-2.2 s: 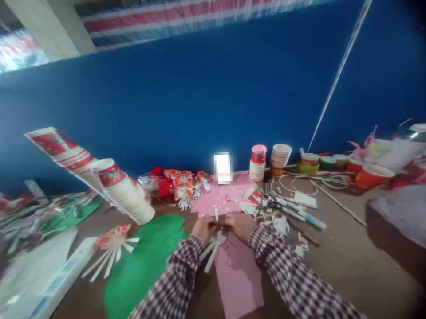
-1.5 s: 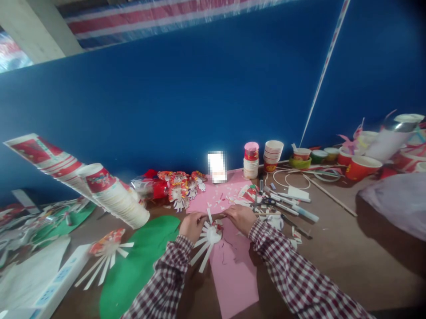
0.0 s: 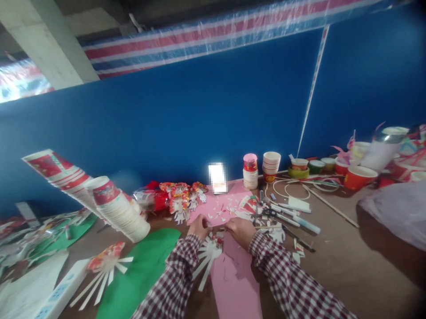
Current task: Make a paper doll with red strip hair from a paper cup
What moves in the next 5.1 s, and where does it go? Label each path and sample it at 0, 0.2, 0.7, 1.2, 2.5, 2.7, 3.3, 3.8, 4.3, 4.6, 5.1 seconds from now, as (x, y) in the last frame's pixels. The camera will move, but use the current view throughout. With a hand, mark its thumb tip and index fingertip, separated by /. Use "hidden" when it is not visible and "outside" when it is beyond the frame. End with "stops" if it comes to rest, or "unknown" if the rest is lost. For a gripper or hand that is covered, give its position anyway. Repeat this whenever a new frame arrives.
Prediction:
paper cup doll with strip hair: (212, 247) (212, 247) (214, 245) (209, 259) stops
left hand: (210, 227)/(208, 223) (209, 224)/(210, 223) (209, 237)/(210, 239) (202, 232)/(207, 229) (210, 228)/(212, 226) (211, 229)/(213, 229) (213, 228)/(215, 230) (213, 227)/(215, 231) (214, 229)/(215, 231) (213, 228)/(216, 232) (212, 227)/(213, 236)
right hand: (228, 227)/(226, 228) (228, 227)/(226, 228) (227, 228)/(223, 228) (227, 229)/(223, 229) (219, 226)/(214, 224) (220, 226)/(215, 224) (219, 226)/(214, 225) (219, 226)/(214, 224) (217, 227)/(213, 226) stops

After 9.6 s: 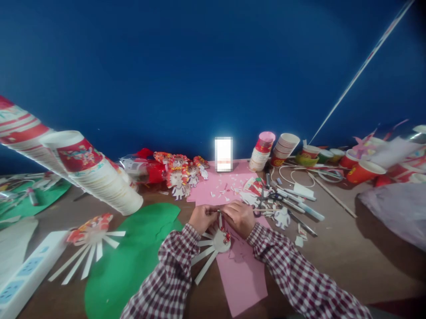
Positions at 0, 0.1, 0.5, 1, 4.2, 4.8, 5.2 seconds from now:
thin wooden stick: (238, 209) (238, 209) (239, 209) (239, 209) (223, 210) (240, 209) (242, 210)

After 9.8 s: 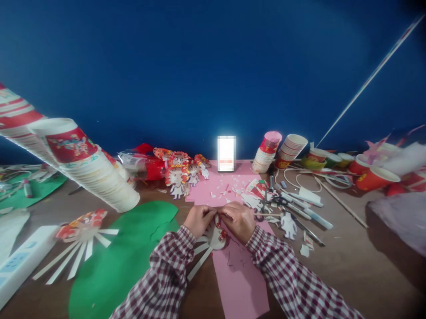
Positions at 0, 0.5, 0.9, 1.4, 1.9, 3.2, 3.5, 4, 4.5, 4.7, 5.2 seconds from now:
left hand: (217, 211)/(217, 219) (216, 212)/(218, 215) (214, 216)/(217, 213) (213, 216)/(216, 204) (217, 214)/(222, 208) (212, 217)/(218, 216) (212, 218)/(219, 215) (213, 218)/(220, 213) (215, 217)/(222, 214) (215, 217)/(221, 215) (215, 216)/(216, 218)

